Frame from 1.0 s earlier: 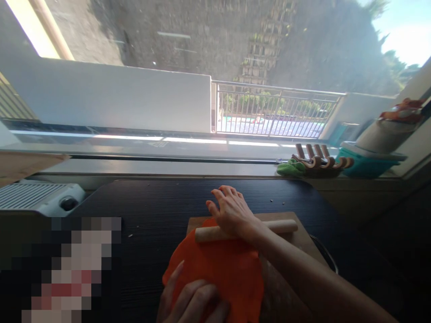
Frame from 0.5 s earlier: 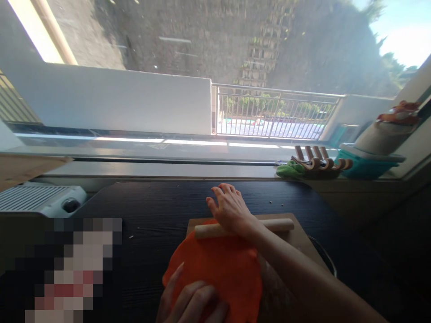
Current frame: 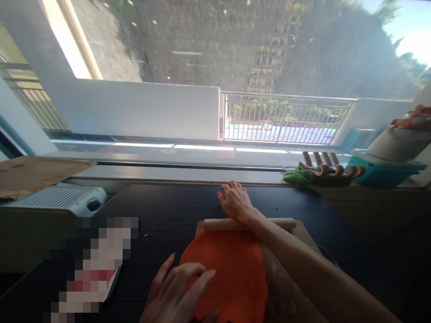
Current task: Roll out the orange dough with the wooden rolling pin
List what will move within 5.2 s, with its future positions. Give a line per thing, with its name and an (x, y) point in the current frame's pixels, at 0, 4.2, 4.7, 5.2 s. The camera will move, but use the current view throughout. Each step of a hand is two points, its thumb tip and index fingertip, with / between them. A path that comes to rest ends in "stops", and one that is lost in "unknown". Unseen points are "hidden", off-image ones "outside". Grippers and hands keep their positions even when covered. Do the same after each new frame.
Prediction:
wooden rolling pin: (249, 225) (268, 247) (269, 248) (265, 238)
right hand: (219, 192)/(221, 191) (208, 228)/(212, 215) (207, 230)/(211, 217) (210, 218)/(215, 206)

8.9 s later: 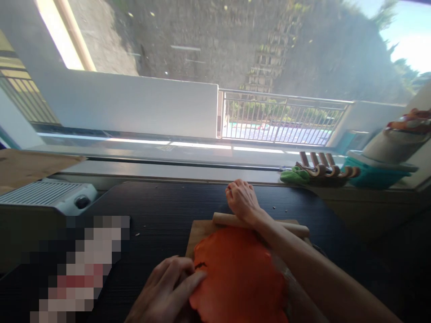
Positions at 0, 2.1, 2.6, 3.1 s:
wooden rolling pin: (261, 225) (267, 265) (267, 258) (264, 247)
orange dough sheet: hidden (213, 286) (218, 285) (225, 283)
right hand: (227, 192)/(227, 194) (213, 243)/(213, 223) (214, 238)/(213, 220) (215, 227)/(215, 212)

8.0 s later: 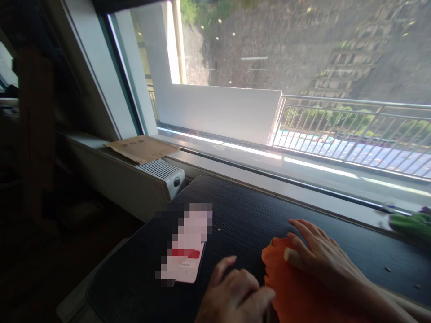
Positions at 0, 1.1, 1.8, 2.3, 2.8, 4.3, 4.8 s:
wooden rolling pin: (350, 283) (346, 286) (344, 277) (339, 275) (342, 276) (337, 283) (338, 280)
left hand: (254, 293)/(272, 295) (253, 303)/(261, 306) (152, 269)/(185, 262) (158, 239)/(177, 213) (161, 262)/(192, 241) (168, 242)/(193, 229) (174, 226)/(196, 217)
right hand: (293, 243)/(286, 228) (295, 246)/(290, 227) (293, 245)/(289, 234) (297, 244)/(292, 236) (293, 247)/(290, 234) (300, 256)/(291, 239) unknown

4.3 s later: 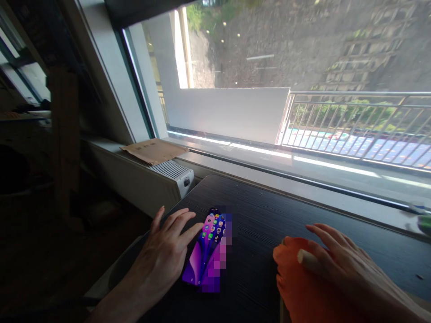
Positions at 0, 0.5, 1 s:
left hand: (180, 237)/(204, 226) (185, 223)/(206, 214) (195, 226)/(216, 219)

